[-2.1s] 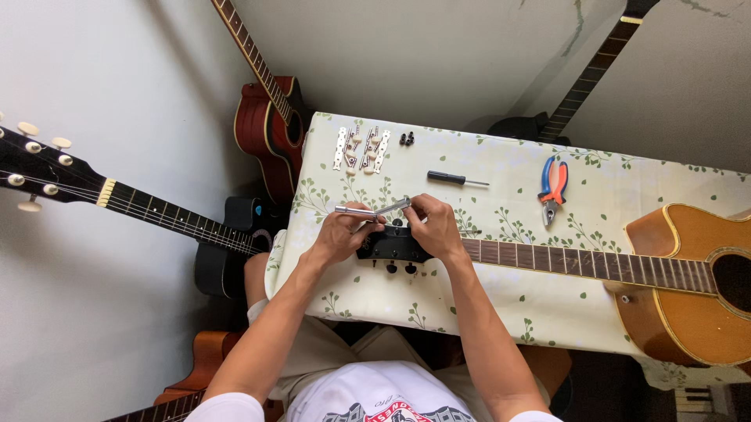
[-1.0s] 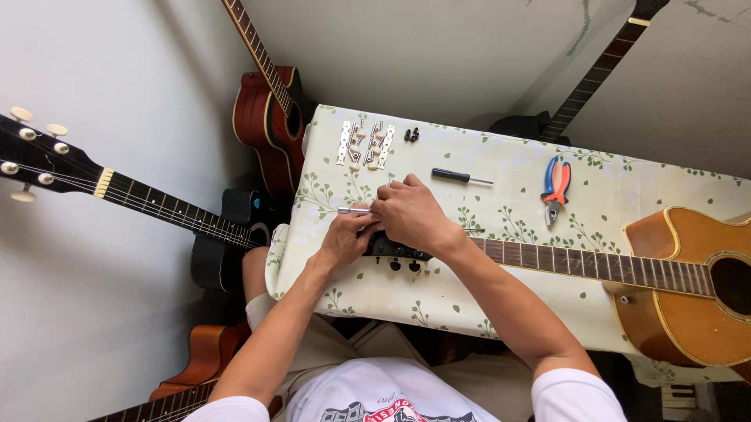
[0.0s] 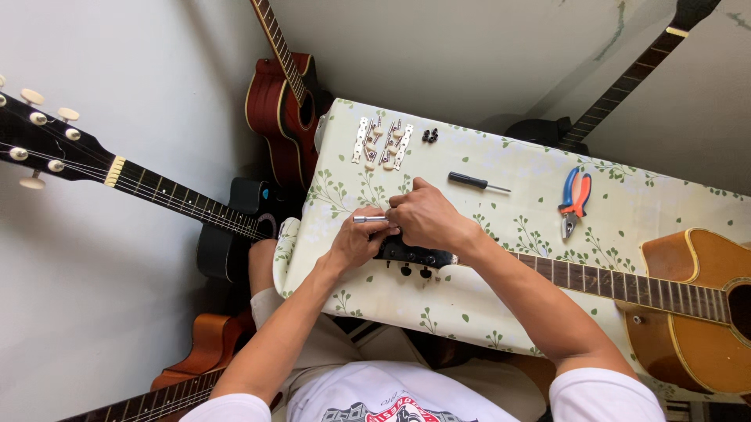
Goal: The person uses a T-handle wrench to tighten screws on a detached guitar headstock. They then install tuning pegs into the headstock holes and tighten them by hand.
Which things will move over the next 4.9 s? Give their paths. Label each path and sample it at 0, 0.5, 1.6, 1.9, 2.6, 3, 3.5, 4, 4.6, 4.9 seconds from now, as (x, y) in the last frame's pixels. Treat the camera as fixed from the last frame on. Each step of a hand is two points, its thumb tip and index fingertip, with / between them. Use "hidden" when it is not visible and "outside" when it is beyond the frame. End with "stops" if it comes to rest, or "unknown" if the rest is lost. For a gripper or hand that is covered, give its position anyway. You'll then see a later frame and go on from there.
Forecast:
left hand: (393, 228)/(395, 231) (387, 228)/(389, 236) (382, 232)/(381, 242) (386, 234)/(383, 245) (398, 231)/(401, 226) (392, 226)/(401, 228) (389, 226)/(394, 229) stops
right hand: (407, 228)/(408, 229) (396, 222)/(400, 229) (405, 223)/(396, 223) (406, 224)/(396, 225) (415, 219)/(388, 204) (393, 230)/(392, 217) (383, 224)/(394, 211) (389, 218)/(388, 216) (398, 207)/(387, 217) (392, 209)/(393, 226)

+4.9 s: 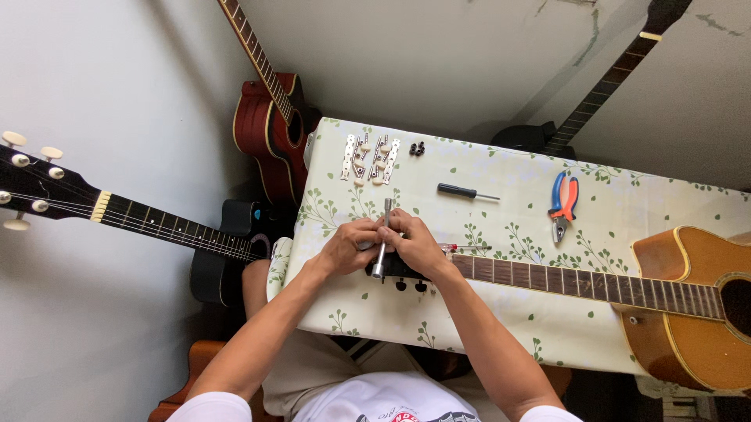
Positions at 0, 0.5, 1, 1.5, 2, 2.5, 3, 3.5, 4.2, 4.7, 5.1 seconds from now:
silver three-way socket wrench: (385, 237) (385, 231) (399, 225) (400, 227) (401, 229) (395, 224) stops
left hand: (388, 246)/(383, 247) (392, 245)/(391, 244) (403, 237)/(404, 237) (403, 239)/(401, 232) (406, 237)/(405, 236) (404, 238)/(394, 237) (400, 235)/(399, 235) (403, 237)/(398, 236) (405, 237)/(390, 242) (401, 237)/(397, 236) (410, 236)/(400, 239)
right hand: (380, 226)/(382, 243) (408, 281)/(405, 247) (417, 274)/(416, 237) (400, 234)/(404, 227) (400, 230)/(399, 229) (394, 236)/(400, 229) (397, 231)/(402, 230) stops

